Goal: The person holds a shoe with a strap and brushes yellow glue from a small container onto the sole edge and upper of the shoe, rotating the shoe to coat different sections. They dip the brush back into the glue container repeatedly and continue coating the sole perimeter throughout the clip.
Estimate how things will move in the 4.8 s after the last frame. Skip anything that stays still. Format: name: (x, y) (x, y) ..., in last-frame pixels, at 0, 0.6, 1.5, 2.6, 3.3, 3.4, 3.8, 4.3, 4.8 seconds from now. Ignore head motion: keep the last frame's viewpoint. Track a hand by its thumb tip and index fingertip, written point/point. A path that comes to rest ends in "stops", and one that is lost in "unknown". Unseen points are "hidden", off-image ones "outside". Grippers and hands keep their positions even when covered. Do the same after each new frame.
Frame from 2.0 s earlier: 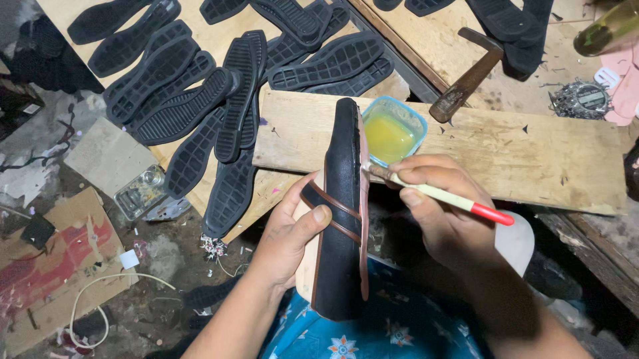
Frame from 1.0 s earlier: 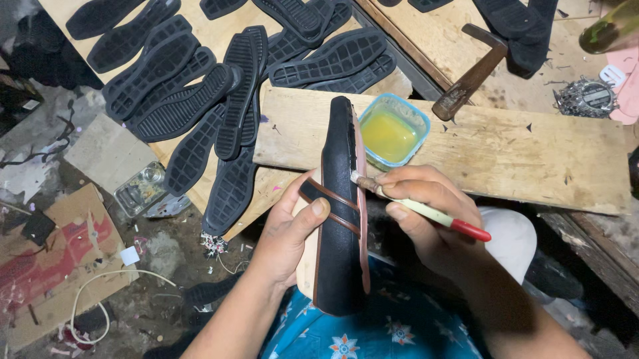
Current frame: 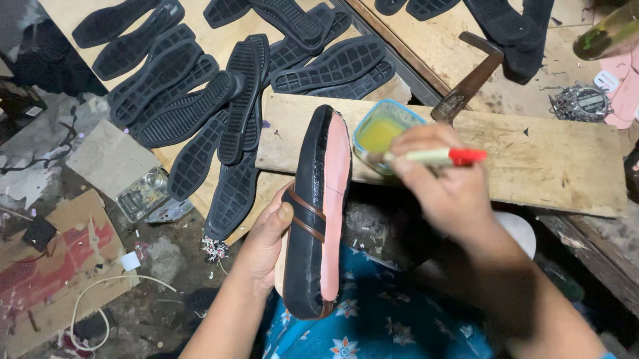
black shoe with brown-edged strap: (318, 211) (315, 219) (351, 216) (347, 214) (344, 208) (345, 209) (345, 210) (349, 214) (349, 214)
glue brush with red-tipped handle: (431, 158) (445, 146) (470, 120) (438, 162) (442, 206) (446, 202) (444, 187) (448, 172) (444, 173)
left hand: (284, 210)/(314, 181) (293, 225)/(300, 185) (336, 233)/(333, 180) (331, 213)/(332, 177) (327, 208)/(327, 172) (329, 209)/(328, 173) (332, 211)/(330, 174) (338, 216)/(335, 178) (338, 218)/(334, 179)
right hand: (401, 166)/(398, 161) (425, 161)/(422, 154) (449, 122)/(434, 113) (413, 167)/(404, 153) (417, 209)/(410, 196) (420, 204)/(414, 191) (416, 190)/(412, 174) (422, 172)/(420, 154) (418, 173)/(416, 158)

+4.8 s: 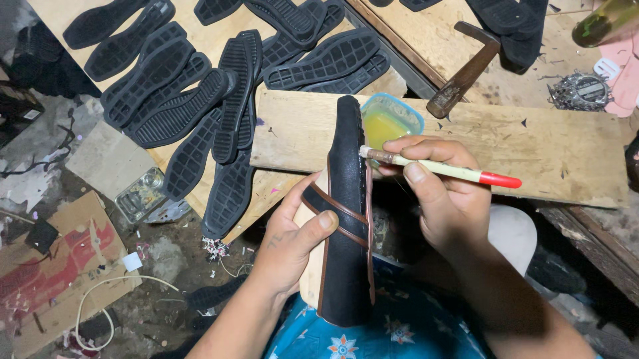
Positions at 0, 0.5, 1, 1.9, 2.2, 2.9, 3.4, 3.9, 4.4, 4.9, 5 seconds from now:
black shoe with brown-edged strap: (344, 211) (342, 209) (339, 206) (335, 195) (332, 192) (334, 198) (336, 201) (334, 199) (333, 198) (325, 200) (320, 192)
glue brush with red-tipped handle: (439, 168) (436, 176) (434, 187) (436, 199) (430, 229) (428, 225) (431, 220) (423, 253) (438, 223) (433, 138) (413, 122)
left hand: (332, 215)/(329, 175) (330, 210)/(328, 173) (324, 208)/(324, 171) (323, 205)/(313, 164) (311, 198)/(316, 160) (316, 197)/(324, 164) (315, 195)/(329, 167) (305, 186)/(322, 177) (316, 195)/(318, 162) (299, 197)/(312, 178) (297, 204)/(306, 175)
right hand: (413, 168)/(410, 153) (410, 181)/(406, 165) (407, 193)/(401, 182) (409, 205)/(402, 195) (400, 227)/(398, 213) (399, 224)/(394, 209) (402, 222)/(397, 207) (388, 243)/(393, 226) (400, 230)/(403, 218) (408, 141)/(410, 135) (400, 135)/(403, 128)

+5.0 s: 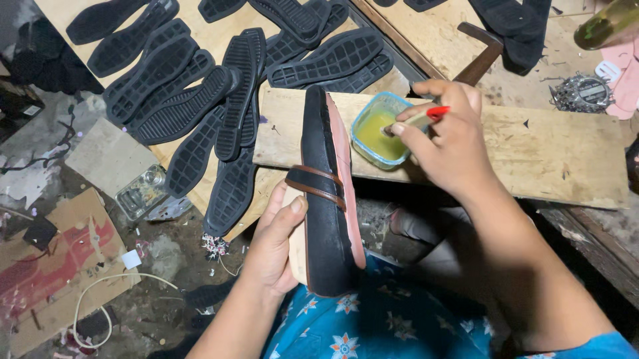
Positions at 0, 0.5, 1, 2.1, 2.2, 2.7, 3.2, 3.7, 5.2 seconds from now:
black shoe with brown-edged strap: (323, 190) (311, 182) (336, 188) (325, 170) (322, 169) (322, 170) (320, 169) (317, 167) (318, 173)
glue brush with red-tipped handle: (416, 122) (437, 134) (434, 187) (417, 231) (425, 243) (423, 227) (434, 235) (425, 234) (427, 232)
left hand: (301, 202)/(310, 173) (284, 193)/(301, 164) (318, 192)/(323, 165) (310, 187)/(298, 154) (306, 185)/(297, 153) (304, 181)/(303, 154) (301, 179)/(304, 154) (296, 171)/(305, 153) (292, 171)/(309, 162)
right hand: (403, 135)/(406, 127) (424, 151)/(424, 145) (404, 200)/(399, 185) (384, 228)/(390, 208) (389, 241)/(390, 223) (389, 226)/(391, 210) (396, 232)/(399, 216) (392, 234)/(390, 219) (392, 231)/(394, 216)

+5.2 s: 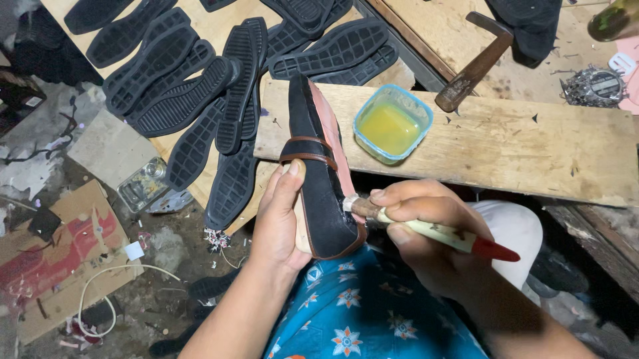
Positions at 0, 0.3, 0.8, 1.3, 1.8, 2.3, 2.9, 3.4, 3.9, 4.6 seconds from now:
black shoe with brown-edged strap: (319, 168) (318, 168) (316, 169) (316, 170) (323, 172) (220, 160) (172, 183) (302, 191) (335, 205) (333, 207)
glue brush with red-tipped handle: (430, 229) (426, 233) (428, 237) (437, 235) (425, 222) (434, 118) (450, 120) (472, 141) (453, 198) (448, 203)
left hand: (293, 165)/(310, 156) (292, 163)/(312, 156) (290, 163)/(313, 157) (292, 163)/(321, 159) (291, 178)/(308, 145) (158, 199)/(189, 144) (119, 243)/(165, 151) (312, 230)/(306, 178) (350, 251)/(350, 188) (347, 250)/(348, 187)
right hand: (394, 228)/(397, 213) (391, 230)/(391, 216) (394, 233)/(392, 220) (399, 232)/(400, 223) (396, 226)/(394, 209) (416, 126)/(419, 119) (428, 130)/(429, 125) (458, 138)/(446, 140) (414, 197)/(422, 174) (403, 202)/(412, 182)

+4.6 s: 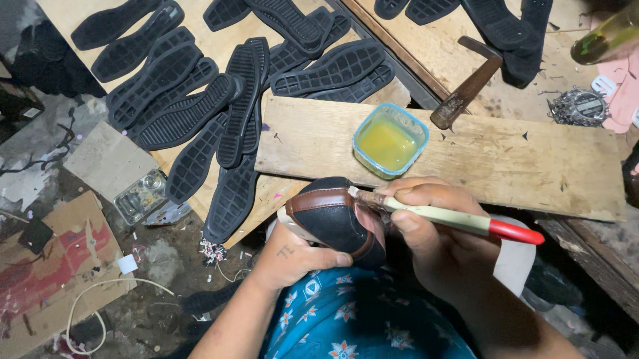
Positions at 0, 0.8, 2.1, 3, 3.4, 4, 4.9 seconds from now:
black shoe with brown-edged strap: (333, 219) (334, 214) (326, 205) (332, 205) (331, 203) (323, 199) (319, 213)
glue brush with red-tipped handle: (445, 216) (438, 226) (415, 233) (414, 223) (415, 224) (413, 223) (403, 143)
left hand: (347, 262)/(347, 200) (350, 258)/(347, 193) (348, 253)/(344, 193) (353, 254)/(353, 199) (350, 252)/(352, 200) (343, 245)/(345, 195) (278, 183)/(331, 183)
right hand: (403, 215)/(411, 196) (395, 217)/(406, 200) (379, 223)/(390, 207) (382, 216)/(390, 198) (380, 219)/(390, 199) (378, 221)/(386, 205) (377, 152)/(377, 137)

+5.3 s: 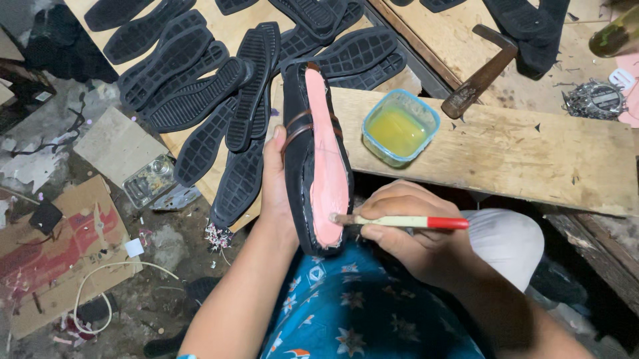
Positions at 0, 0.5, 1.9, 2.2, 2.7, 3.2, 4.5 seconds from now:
black shoe with brown-edged strap: (316, 159) (342, 181) (336, 210) (344, 198) (383, 181) (590, 205) hidden
glue brush with red-tipped handle: (399, 221) (414, 185) (462, 148) stops
left hand: (275, 128)/(323, 129) (310, 142)/(355, 149) (322, 186)/(370, 201) (327, 187)/(365, 196) (358, 166)/(386, 184) (350, 162)/(400, 188) unknown
right hand: (367, 232)/(364, 216) (387, 198)/(387, 182) (434, 214)/(443, 125) (441, 247)/(440, 165) (451, 257)/(476, 173) outside unknown

